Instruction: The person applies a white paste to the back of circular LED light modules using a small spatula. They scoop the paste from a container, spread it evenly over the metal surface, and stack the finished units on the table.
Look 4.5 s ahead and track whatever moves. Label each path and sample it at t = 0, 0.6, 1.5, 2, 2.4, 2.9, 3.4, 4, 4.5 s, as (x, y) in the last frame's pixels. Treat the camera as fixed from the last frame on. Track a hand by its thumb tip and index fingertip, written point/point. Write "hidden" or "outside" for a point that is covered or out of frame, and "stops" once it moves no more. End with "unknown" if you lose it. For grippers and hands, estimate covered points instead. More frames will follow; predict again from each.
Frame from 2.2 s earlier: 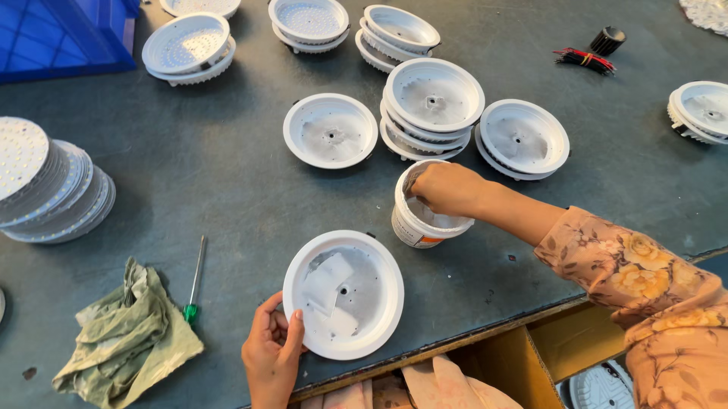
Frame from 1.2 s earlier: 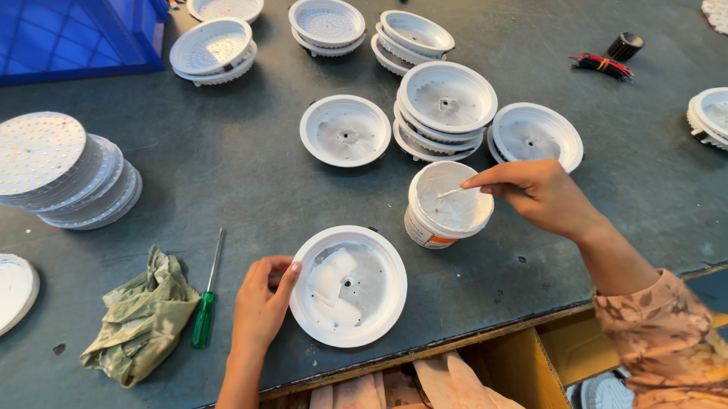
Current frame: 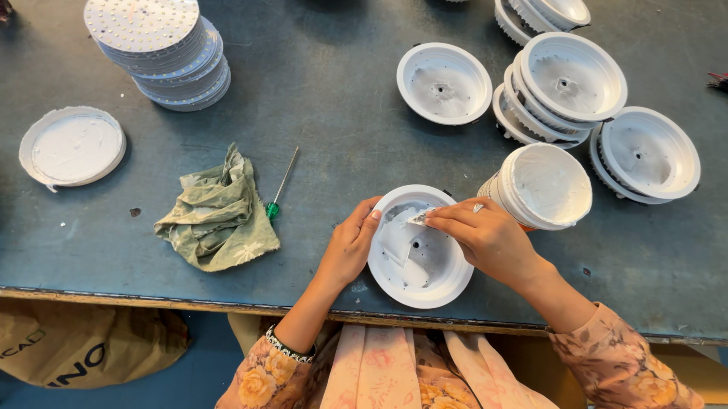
small flat paste spatula: (420, 217) (418, 219) (394, 219) (426, 246) (439, 215) (397, 211) (417, 256) (407, 256) (348, 247)
round white lamp housing: (420, 247) (418, 243) (415, 246) (412, 243) (407, 229) (398, 238) (395, 239) (393, 240) (390, 244)
left hand: (375, 211)/(385, 201) (374, 213)/(381, 201) (371, 213)/(379, 202) (367, 213)/(376, 204) (365, 253)/(356, 240) (354, 213)/(349, 203) (350, 215)/(345, 204) (349, 216)/(344, 204) (345, 214)/(345, 212)
right hand: (451, 232)/(429, 220) (441, 231)/(427, 222) (419, 225)/(397, 225) (452, 258)/(431, 252) (463, 227)/(452, 212) (418, 217)/(400, 210) (438, 271)/(417, 259) (438, 267)/(410, 258) (379, 251)/(353, 245)

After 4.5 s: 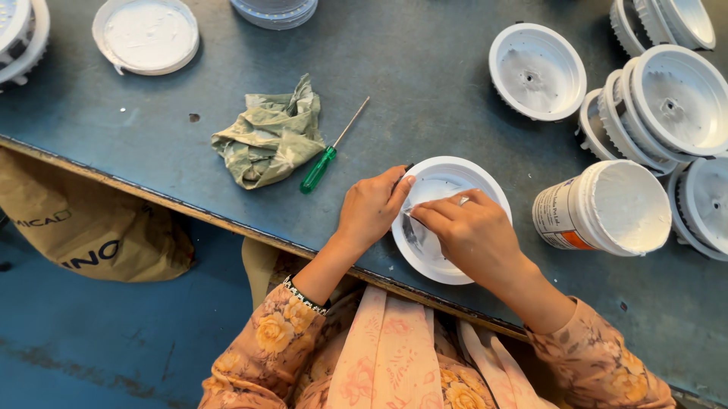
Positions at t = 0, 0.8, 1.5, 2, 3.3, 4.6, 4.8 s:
small flat paste spatula: (409, 211) (489, 226) (492, 222) (472, 222) (452, 248) (485, 246) (479, 248)
round white lamp housing: (450, 219) (460, 218) (483, 213) stops
round metal-backed LED plate: outside outside outside outside (423, 226) (444, 235) (447, 235)
left hand: (412, 177)/(408, 175) (415, 176)/(411, 171) (351, 93)/(332, 63) outside (393, 224)/(410, 156) (430, 244)/(445, 158) (435, 243)/(449, 160)
right hand: (440, 224)/(416, 210) (522, 241)/(503, 229) (504, 235)/(508, 227) (491, 236)/(495, 225) (468, 289)/(470, 265) (511, 267)/(513, 256) (503, 270)/(506, 256)

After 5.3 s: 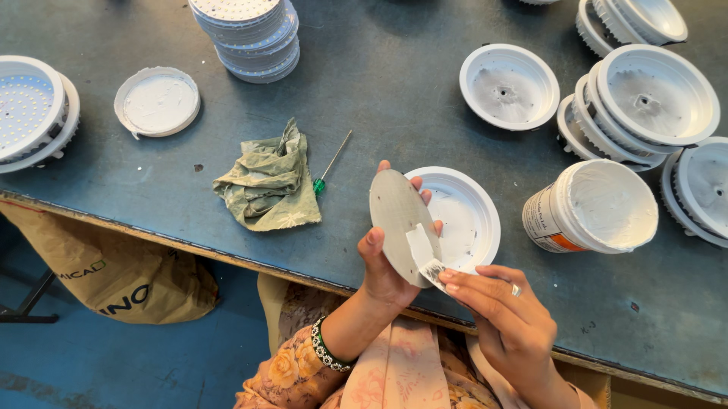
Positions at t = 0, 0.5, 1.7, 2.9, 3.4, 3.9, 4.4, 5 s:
small flat paste spatula: (435, 273) (429, 247) (441, 214) (467, 220) (439, 227) (433, 259) (431, 236) (529, 209)
round metal-backed LED plate: (405, 228) (401, 233) (418, 251) (425, 238) (409, 245) (397, 233) (407, 241) (390, 234)
left hand: (377, 232)/(385, 167) (361, 227)/(390, 168) (377, 248)/(419, 183) (366, 208)/(434, 181) (361, 217)/(425, 184) (352, 206)/(402, 175) (363, 217)/(415, 179) (352, 227)/(388, 174)
right hand: (463, 292)/(455, 284) (464, 260)/(449, 252) (467, 233)/(466, 220) (492, 238)/(492, 222) (462, 246)/(449, 236) (454, 280)/(445, 268) (456, 251)/(447, 241) (566, 236)/(561, 214)

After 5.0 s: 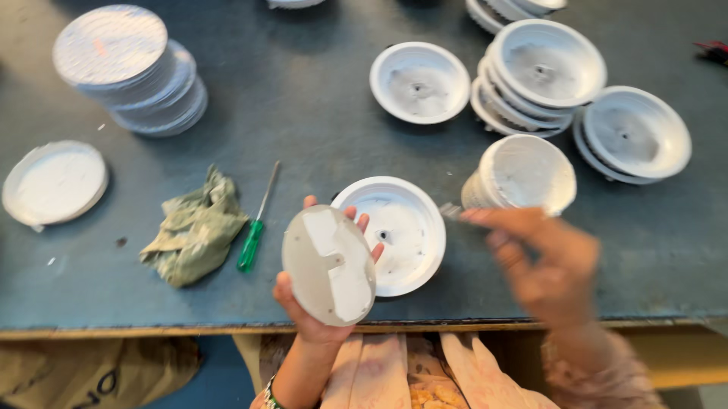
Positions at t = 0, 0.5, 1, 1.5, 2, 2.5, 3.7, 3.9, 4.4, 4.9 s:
small flat paste spatula: (453, 212) (523, 170) (525, 172) (528, 174) (386, 249) (396, 237) (362, 235) (357, 245) (352, 261) (340, 290)
round metal-backed LED plate: (329, 265) (365, 288) (365, 286) (420, 260) (400, 267) (386, 269) (367, 280) (364, 281) (360, 275) (344, 265)
left hand: (281, 274)/(315, 201) (301, 276)/(367, 214) (304, 275)/(368, 217) (366, 230)/(424, 205) (341, 240)/(406, 208) (340, 265)/(380, 208) (334, 309)/(354, 208) (331, 309)/(352, 207) (332, 304)/(344, 206) (303, 293)/(325, 206)
right hand: (491, 231)/(481, 212) (533, 171)/(519, 165) (546, 181)/(513, 186) (584, 181)/(559, 164) (423, 271)/(400, 259) (435, 252)/(419, 236) (392, 256)/(385, 238) (386, 266)/(379, 254) (383, 283)/(376, 269) (370, 319)/(353, 301)

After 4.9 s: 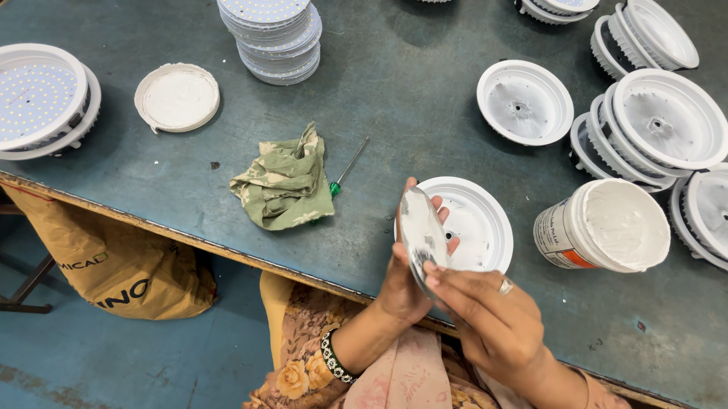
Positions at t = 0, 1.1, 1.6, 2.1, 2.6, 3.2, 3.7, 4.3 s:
small flat paste spatula: (422, 262) (432, 248) (402, 257) (417, 271) (428, 272) (419, 288) (421, 286) (430, 258)
round metal-backed LED plate: (423, 243) (421, 249) (411, 245) (409, 242) (408, 241) (411, 241) (406, 238) (414, 246)
left hand: (393, 254)/(410, 186) (384, 242)/(419, 188) (366, 242)/(404, 186) (361, 229)/(401, 186) (367, 234)/(399, 183) (368, 230)/(403, 181) (360, 229)/(394, 178) (378, 257)/(401, 181)
right hand: (442, 298)/(437, 274) (467, 265)/(456, 249) (439, 282)/(421, 266) (440, 297)/(434, 283) (458, 292)/(453, 279) (452, 307)/(440, 297) (457, 310)/(440, 296) (454, 287)/(453, 269)

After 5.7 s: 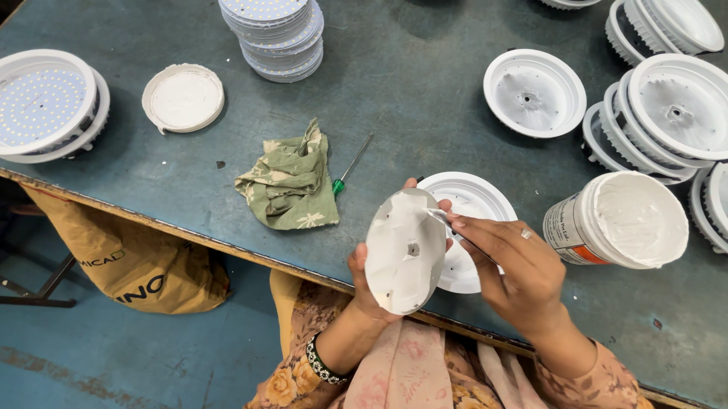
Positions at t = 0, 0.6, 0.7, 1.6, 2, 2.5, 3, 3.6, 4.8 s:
small flat paste spatula: (440, 216) (412, 258) (432, 232) (427, 262) (423, 236) (410, 221) (419, 289) (416, 288) (462, 283)
round metal-backed LED plate: (405, 251) (397, 251) (396, 252) (391, 233) (400, 230) (407, 242) (392, 238) (386, 229) (367, 236)
left hand: (355, 243)/(414, 182) (356, 250)/(396, 181) (351, 248)/(397, 182) (336, 210)/(387, 166) (350, 213)/(395, 160) (361, 228)/(404, 172) (341, 224)/(385, 170) (335, 217)/(370, 167) (310, 193)/(385, 169)
right hand: (462, 237)/(460, 221) (444, 273)/(432, 258) (457, 252)/(451, 231) (463, 275)/(445, 265) (457, 260)/(444, 245) (446, 244)/(437, 226) (459, 305)/(442, 296) (441, 314)/(432, 302) (480, 305)/(475, 295)

